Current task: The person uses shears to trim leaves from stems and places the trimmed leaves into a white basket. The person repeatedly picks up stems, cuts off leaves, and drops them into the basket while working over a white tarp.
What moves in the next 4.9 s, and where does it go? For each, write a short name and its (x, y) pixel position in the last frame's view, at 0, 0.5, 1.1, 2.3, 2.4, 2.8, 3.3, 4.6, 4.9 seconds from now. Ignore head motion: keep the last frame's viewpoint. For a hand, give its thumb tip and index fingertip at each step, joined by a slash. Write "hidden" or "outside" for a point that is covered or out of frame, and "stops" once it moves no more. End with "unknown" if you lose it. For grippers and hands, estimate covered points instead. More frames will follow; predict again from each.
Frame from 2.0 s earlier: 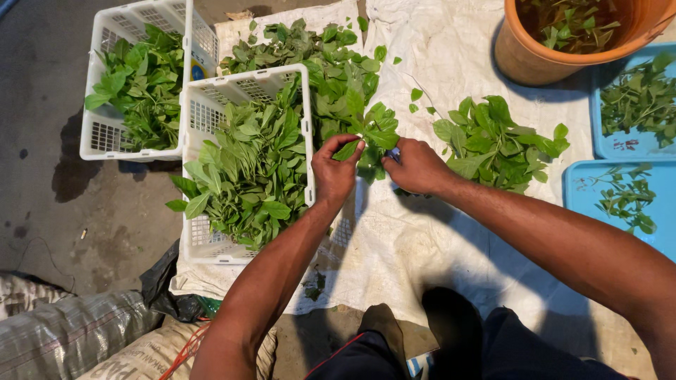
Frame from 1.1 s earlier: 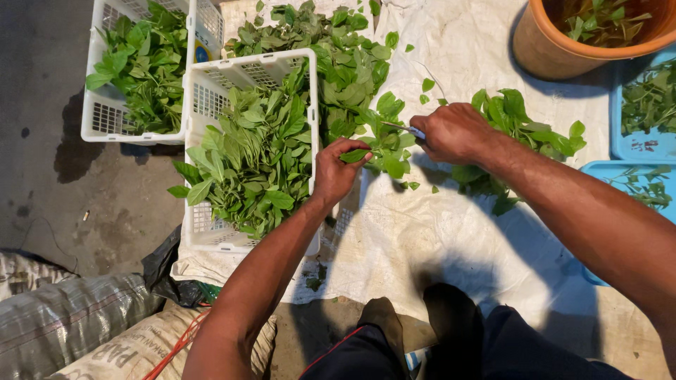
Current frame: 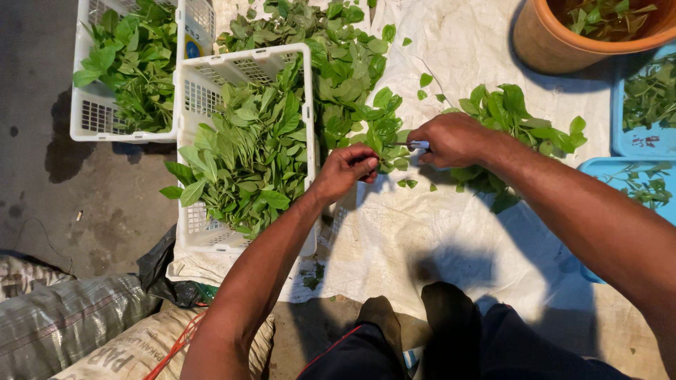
blue-handled shears: (416, 145) (425, 130) (616, 65) (431, 148) (422, 145) (402, 157) (390, 149) (383, 138) (391, 137)
leafy green sprig: (380, 150) (390, 148) (591, 29) hidden hidden hidden hidden hidden hidden
leafy green sprig: hidden hidden hidden (404, 139) (390, 136) (357, 121) (348, 117) (345, 129) (351, 132)
left hand: (377, 161)/(381, 159) (377, 162)/(381, 158) (421, 175)/(425, 164) (404, 166)/(405, 151) (394, 158)/(393, 148) (358, 145)/(365, 146) (349, 138)/(358, 140) (347, 150)/(347, 146) (351, 151)/(355, 146)
right hand: (423, 163)/(412, 148) (415, 157)/(405, 144) (579, 48)/(595, 44) (415, 154)/(411, 156) (402, 154)/(398, 162) (393, 168)/(402, 159) (381, 158)/(391, 151) (382, 156)/(381, 140) (391, 153)/(388, 139)

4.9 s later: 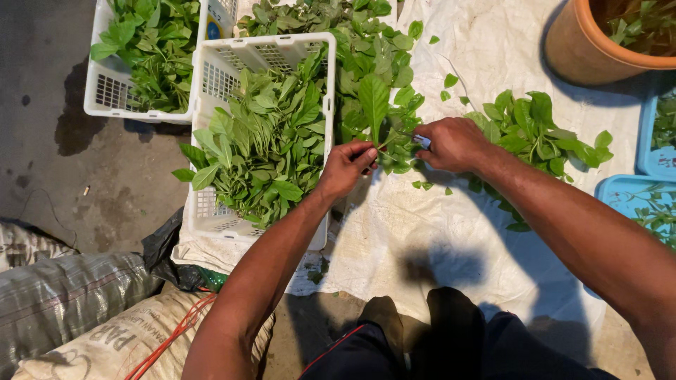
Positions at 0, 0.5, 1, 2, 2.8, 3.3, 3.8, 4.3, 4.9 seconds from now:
blue-handled shears: (420, 140) (440, 135) (646, 93) (551, 112) (511, 133) (437, 167) (416, 160) (413, 160) (419, 145)
leafy green sprig: (378, 132) (405, 152) (629, 50) hidden hidden hidden hidden hidden hidden
leafy green sprig: hidden hidden hidden (521, 129) (451, 132) (393, 128) (395, 137) (386, 132) (383, 131)
left hand: (377, 151)/(381, 146) (385, 160)/(388, 159) (424, 174)/(427, 169) (425, 185)/(425, 179) (440, 168)/(441, 154) (394, 148)/(393, 145) (393, 154)/(388, 153) (380, 148)/(374, 144) (383, 146)/(385, 149)
right hand: (419, 157)/(416, 142) (417, 149)/(409, 143) (620, 69)/(615, 58) (521, 127)/(534, 118) (475, 145)/(476, 138) (427, 174)/(432, 170) (410, 171)/(422, 167) (406, 171)/(412, 175) (419, 161)/(416, 146)

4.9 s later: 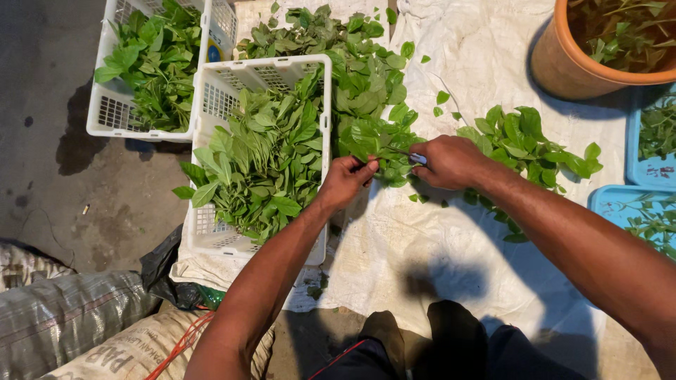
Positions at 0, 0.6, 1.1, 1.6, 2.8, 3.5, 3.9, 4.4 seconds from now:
blue-handled shears: (416, 158) (422, 161) (409, 168) (435, 167) (508, 134) (515, 153) (493, 144) (411, 171)
leafy green sprig: (380, 146) (374, 151) (380, 162) (408, 173) hidden hidden hidden hidden
leafy green sprig: hidden hidden hidden hidden (493, 156) (462, 173) (443, 159) (386, 125)
left hand: (381, 160)/(383, 163) (373, 173)/(379, 161) (374, 179)/(380, 175) (397, 185)/(397, 182) (412, 210)/(410, 205) (451, 195)/(456, 210) (414, 184)/(415, 180) (376, 158)/(370, 153)
right hand: (417, 174)/(413, 159) (423, 175)/(424, 166) (405, 183)/(405, 171) (408, 178)/(411, 176) (489, 151)/(495, 143) (481, 173)/(485, 167) (461, 157)/(462, 149) (406, 190)/(411, 177)

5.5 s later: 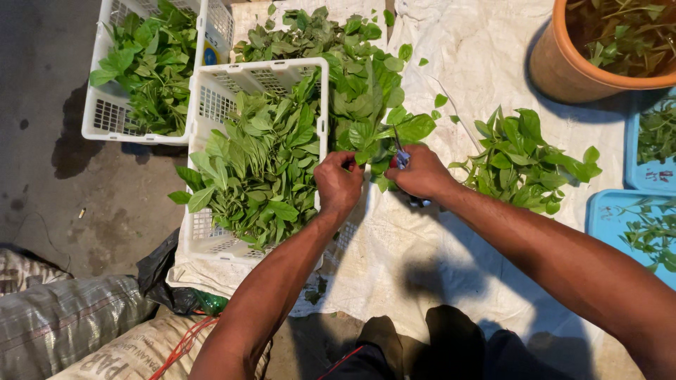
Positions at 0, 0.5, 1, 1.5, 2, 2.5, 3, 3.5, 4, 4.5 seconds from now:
blue-handled shears: (401, 157) (421, 152) (417, 154) (418, 145) (425, 150) (413, 171) (416, 139) (408, 148) stops
leafy green sprig: (380, 125) (382, 132) (384, 136) (388, 142) (375, 143) (378, 138) (379, 145) (380, 147) (384, 154) (381, 158)
left hand: (360, 158)/(357, 156) (363, 170)/(361, 165) (369, 174)/(367, 169) (378, 179)/(378, 173) (374, 172)/(375, 165) (374, 159)/(375, 156) (383, 168)/(385, 168) (382, 172)/(385, 175) (385, 180)/(387, 183) (383, 182)/(384, 186)
right hand: (390, 175)/(397, 168) (426, 170)/(420, 152) (421, 173)/(413, 152) (416, 165)/(406, 144) (421, 167)/(426, 158) (406, 188)/(411, 180) (423, 149)/(421, 135) (425, 153)/(421, 143) (425, 155)/(422, 144) (419, 157)/(419, 147)

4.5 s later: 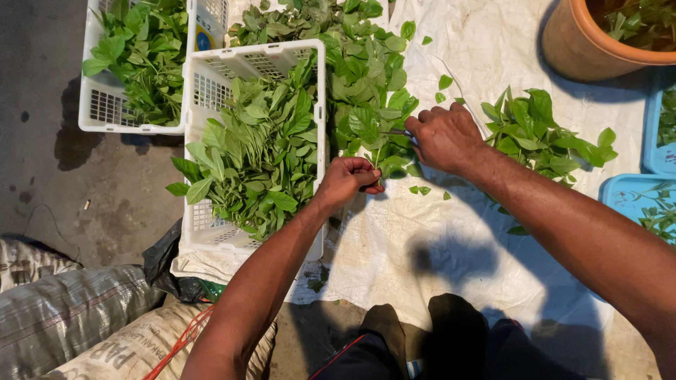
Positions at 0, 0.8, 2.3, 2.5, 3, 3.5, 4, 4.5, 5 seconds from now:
blue-handled shears: (407, 133) (403, 161) (400, 155) (413, 148) (517, 119) (528, 148) (483, 153) (457, 156) (407, 167)
leafy green sprig: (377, 146) (377, 134) (363, 136) (371, 138) (461, 98) hidden hidden hidden hidden
leafy green sprig: hidden hidden hidden hidden hidden (508, 163) (468, 181) (382, 166) (376, 157)
left hand: (379, 171)/(381, 174) (370, 153)/(369, 147) (381, 145)/(381, 138) (383, 146)/(381, 140) (423, 174)/(422, 158) (418, 187)/(416, 180) (452, 181)/(447, 162) (356, 155)/(365, 151) (353, 147)/(361, 144)
right hand: (417, 143)/(418, 133) (395, 183)/(400, 173) (392, 172)/(401, 157) (398, 162)/(403, 146) (487, 115)/(486, 114) (509, 162)/(523, 146) (468, 181)/(474, 172) (439, 178)/(437, 161) (397, 182)/(395, 171)

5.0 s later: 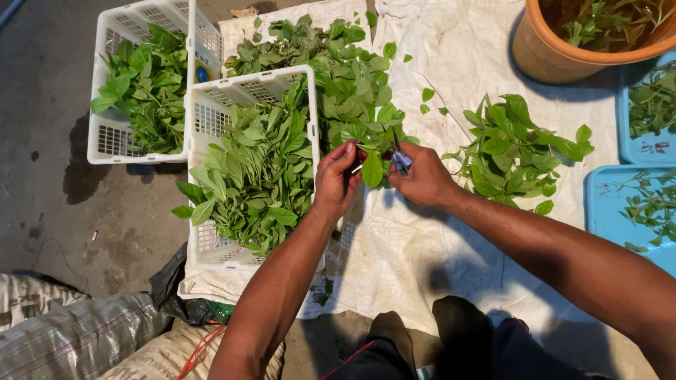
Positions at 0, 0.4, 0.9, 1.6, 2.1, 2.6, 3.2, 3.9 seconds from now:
blue-handled shears: (400, 159) (406, 152) (401, 141) (601, 62) (512, 133) (499, 129) (437, 157) (400, 156)
leafy green sprig: (372, 153) (365, 145) (365, 142) (577, 29) hidden hidden hidden hidden
leafy green sprig: hidden hidden hidden hidden (495, 140) (466, 142) (374, 143) (375, 146)
left hand: (350, 146)/(358, 143) (341, 144)/(349, 146) (349, 152)/(358, 154) (396, 159)/(407, 173) (404, 170)/(411, 182) (418, 180)/(418, 173) (377, 173)/(374, 166) (373, 172)/(372, 167)
right hand: (392, 174)/(390, 164) (404, 168)/(404, 153) (399, 152)/(395, 142) (567, 53)/(561, 55) (504, 140)/(509, 133) (470, 145)/(477, 143) (426, 179)/(427, 164) (400, 180)/(398, 162)

